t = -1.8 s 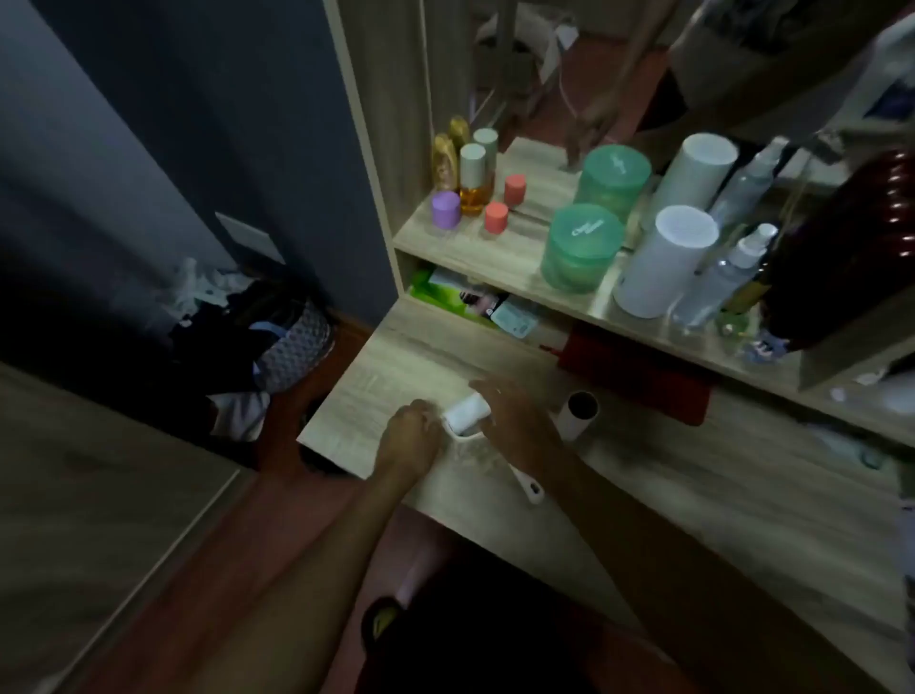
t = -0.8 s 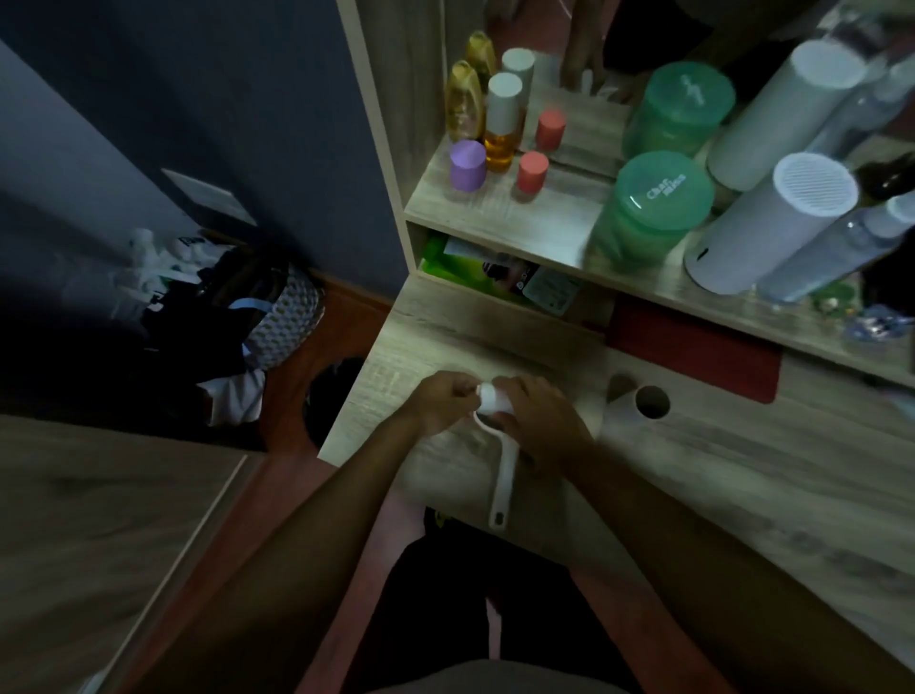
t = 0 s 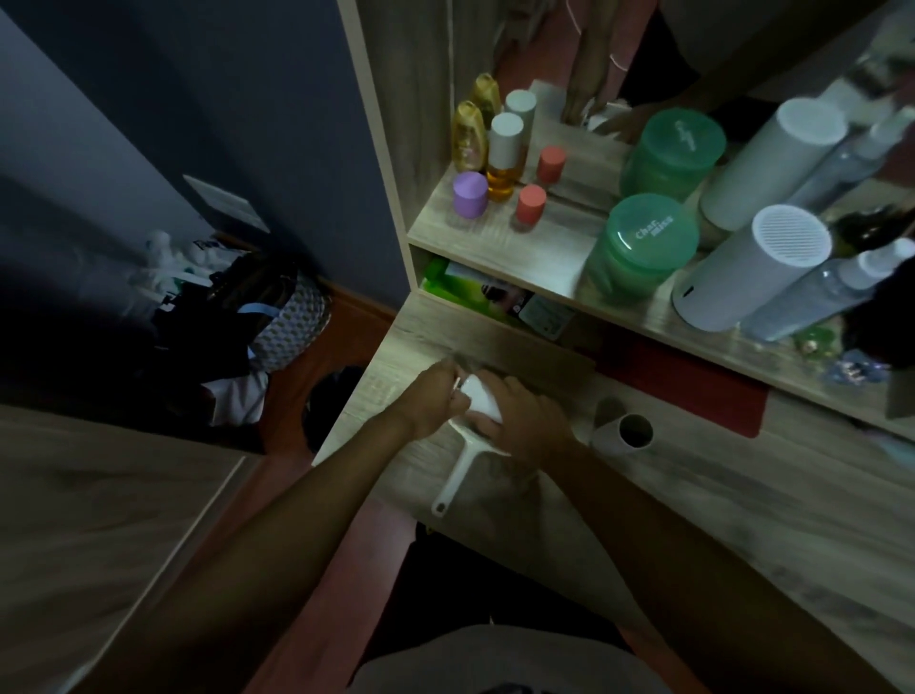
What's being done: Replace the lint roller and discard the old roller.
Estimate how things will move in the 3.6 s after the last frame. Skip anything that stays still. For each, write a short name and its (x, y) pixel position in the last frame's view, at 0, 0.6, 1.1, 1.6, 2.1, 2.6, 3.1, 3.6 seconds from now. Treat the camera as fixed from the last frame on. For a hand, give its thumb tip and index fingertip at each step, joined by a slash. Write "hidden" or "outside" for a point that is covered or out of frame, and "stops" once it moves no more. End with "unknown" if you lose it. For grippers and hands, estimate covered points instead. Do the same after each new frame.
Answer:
white lint roller handle: (467, 455) (447, 418) (443, 413) (389, 420) (436, 419) stops
white lint roll: (480, 399) (476, 368) (475, 358) (524, 362) (516, 379) (508, 392) (515, 391) (573, 374)
left hand: (463, 398)/(462, 382) (473, 348)/(478, 350) (453, 362)/(459, 337) (403, 365)/(400, 354) (414, 374)/(419, 347) (502, 339)/(513, 345) (502, 352)/(516, 373) (532, 435)/(521, 429)
right hand: (469, 412)/(481, 369) (461, 375)/(473, 329) (458, 367)/(468, 339) (504, 366)/(527, 332) (493, 381)/(519, 349) (487, 386)/(497, 356) (506, 393)/(524, 379) (567, 352)/(538, 362)

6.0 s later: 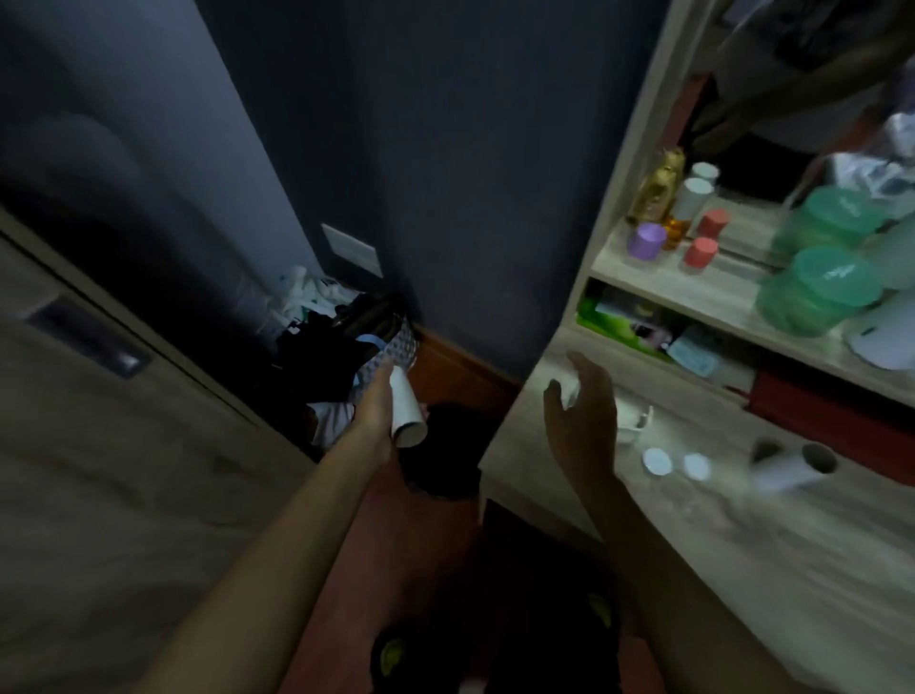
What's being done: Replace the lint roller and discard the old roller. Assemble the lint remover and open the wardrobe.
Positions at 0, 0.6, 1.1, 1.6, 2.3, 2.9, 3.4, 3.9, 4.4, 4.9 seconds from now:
white lint roll: (405, 406) (344, 390) (397, 425) (428, 446) (435, 452) (435, 452) hidden hidden hidden hidden
white lint roll: (793, 467) (793, 467) (793, 467) (793, 467) (793, 467) (793, 467) (793, 467) (793, 467) (786, 454) (734, 416)
white round end cap: (656, 461) (656, 461) (656, 461) (656, 461) (656, 461) (656, 461) (656, 461) (656, 461) (661, 465) (680, 403)
left hand: (393, 361)/(409, 378) (350, 369)/(353, 384) unknown
right hand: (552, 383)/(570, 351) (404, 392)/(419, 376) (440, 446)/(464, 429) (460, 464)/(481, 451) (430, 437)/(457, 421) (377, 358)/(426, 321) (718, 503)/(771, 460) (785, 486)/(826, 436) (788, 472)/(773, 450) (763, 414)/(759, 404)

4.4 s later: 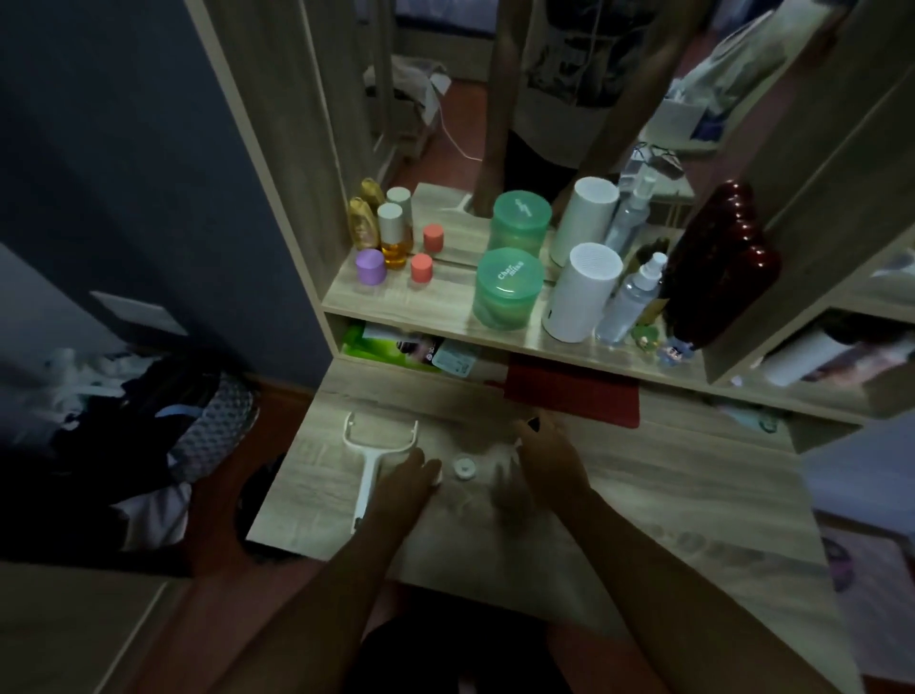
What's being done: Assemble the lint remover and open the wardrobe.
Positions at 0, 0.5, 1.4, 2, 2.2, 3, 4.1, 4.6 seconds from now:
white lint roll: (529, 432) (457, 419) (379, 430) (366, 424) (364, 426) (339, 424) (301, 438) (313, 430)
white round end cap: (435, 475) (407, 422) (331, 444) (319, 441) (317, 446) (291, 437) hidden hidden
white round end cap: (465, 468) (465, 468) (465, 468) (465, 468) (465, 468) (465, 468) (457, 461) (384, 409)
left hand: (430, 496)/(431, 488) (410, 423)/(414, 411) (331, 444)/(330, 428) (321, 439)/(318, 420) (321, 442)/(318, 425) (279, 426)/(289, 409) (261, 431)/(278, 436) (276, 425)/(298, 427)
right hand: (525, 451)/(514, 434) (468, 415)/(469, 405) (392, 430)/(386, 415) (375, 414)/(368, 406) (370, 417)/(364, 408) (344, 405)/(339, 405) (453, 464)/(459, 447) (382, 400)/(366, 389)

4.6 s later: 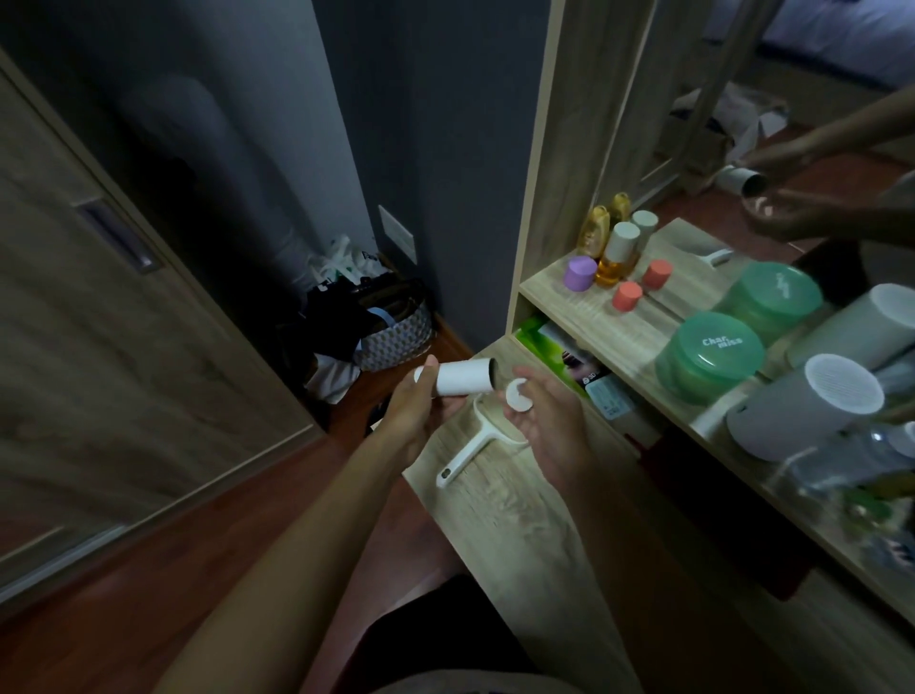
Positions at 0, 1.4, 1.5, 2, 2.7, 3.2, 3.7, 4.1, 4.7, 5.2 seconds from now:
white lint roller handle: (480, 439) (480, 439) (480, 439) (480, 439) (471, 452) (481, 438) (436, 384) (450, 361) (461, 356) (476, 381)
white lint roll: (456, 378) (482, 371) (484, 374) (475, 378) (415, 386) (383, 367) (432, 346) (443, 329) (443, 330) (447, 340)
white round end cap: (518, 395) (501, 330) (502, 333) (495, 339) hidden hidden hidden hidden hidden hidden
left hand: (434, 356)/(447, 368) (471, 350)/(484, 365) (475, 351)/(486, 354) (469, 355)/(488, 322) (404, 365)/(416, 367) (371, 340)/(400, 355) (415, 313)/(447, 331) (434, 301)/(459, 294) (441, 304)/(468, 293) (448, 317)/(473, 304)
right hand: (520, 388)/(513, 370) (515, 336)/(496, 325) (515, 339)/(494, 329) (505, 341)/(492, 335) (474, 420)/(494, 402) (478, 444)/(480, 436) (396, 402)/(471, 296) (409, 379)/(496, 281) (410, 381)/(504, 284) (491, 313)/(486, 314)

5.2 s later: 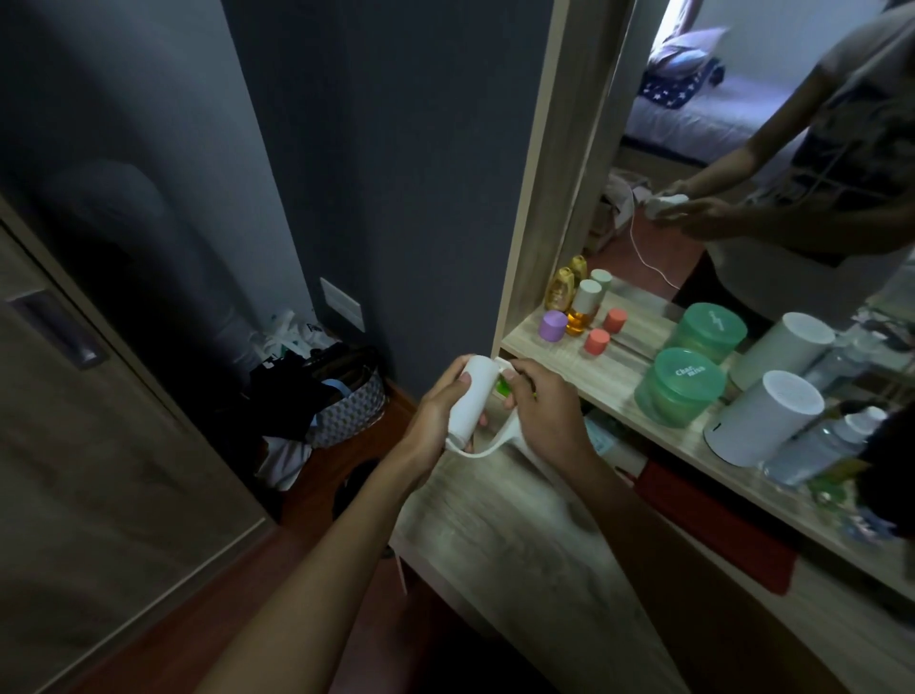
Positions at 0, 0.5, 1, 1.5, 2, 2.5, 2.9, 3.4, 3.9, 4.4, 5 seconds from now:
white lint roller handle: (513, 432) (519, 434) (492, 423) (354, 420) (129, 408) (80, 359) (94, 342) (130, 350) (104, 406) outside outside
white lint roll: (472, 398) (470, 402) (453, 386) (329, 380) (135, 392) (103, 354) (111, 342) (134, 348) (105, 401) outside outside
wooden sliding wardrobe door: (86, 472) (86, 472) (86, 472) (86, 472) (86, 472) (86, 472) outside outside outside outside hidden
left hand: (474, 376)/(490, 362) (472, 379)/(488, 360) (455, 361)/(467, 341) (304, 392)/(294, 359) (71, 447)/(73, 410) (37, 410)/(48, 364) (34, 369)/(59, 332) (33, 374)/(50, 343) outside outside outside
right hand: (511, 368)/(501, 369) (517, 357)/(507, 387) (478, 370)/(477, 346) (362, 436)/(364, 371) (179, 426)/(168, 406) (119, 377)/(132, 368) (131, 363)/(139, 357) (146, 365)/(169, 363) (118, 422)/(141, 424) (3, 412)/(29, 424) outside

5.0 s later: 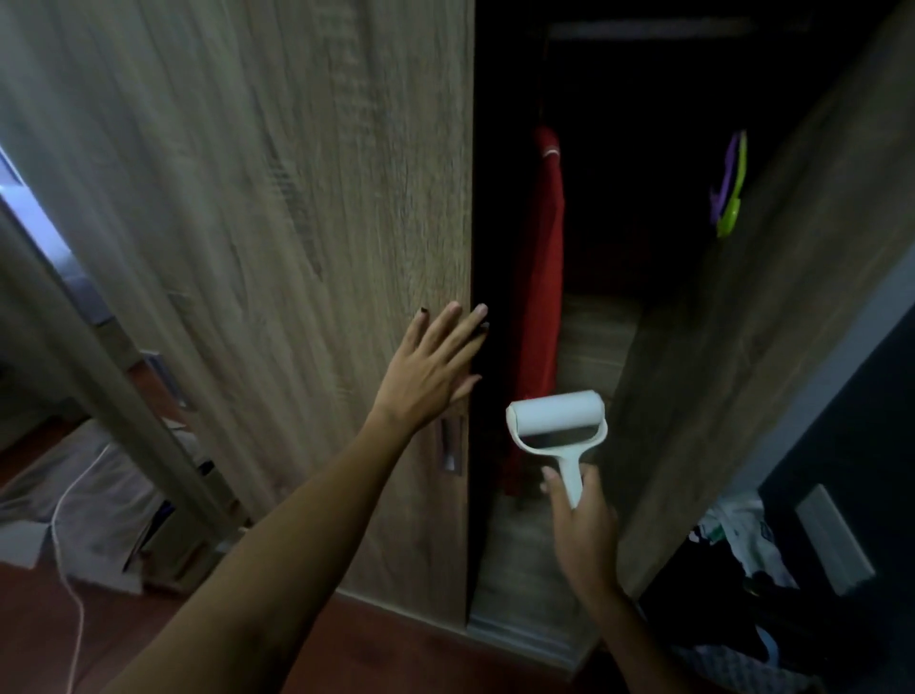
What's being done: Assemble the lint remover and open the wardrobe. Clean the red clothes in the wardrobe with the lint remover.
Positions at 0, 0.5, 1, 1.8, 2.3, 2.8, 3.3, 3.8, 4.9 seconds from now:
white lint roller handle: (569, 464) (487, 420) (456, 411) (475, 395) (593, 323) (638, 279) (560, 239) (506, 300) (481, 387)
white lint roll: (556, 414) (474, 370) (444, 364) (465, 341) (587, 264) (628, 230) (540, 196) (483, 272) (462, 365)
wooden sliding wardrobe door: (300, 315) (204, 308) (146, 301) (121, 304) (182, 270) stops
red polo shirt on hanger: (540, 301) (540, 301) (540, 301) (540, 301) (540, 301) (507, 308) (472, 314) (462, 311) (456, 283)
left hand: (476, 370)/(478, 322) (384, 354)/(365, 300) (333, 349)/(312, 292) (293, 346)/(275, 288) (517, 286)/(498, 248) (497, 275)/(497, 275) (445, 267)/(412, 266) (409, 278)/(385, 301) (399, 304)/(370, 320)
right hand: (547, 474)/(555, 489) (466, 432)/(479, 417) (434, 423)/(450, 407) (449, 402)/(468, 391) (567, 330)/(578, 320) (621, 284)/(619, 280) (554, 243)/(543, 254) (503, 304)/(494, 309) (478, 391)/(473, 393)

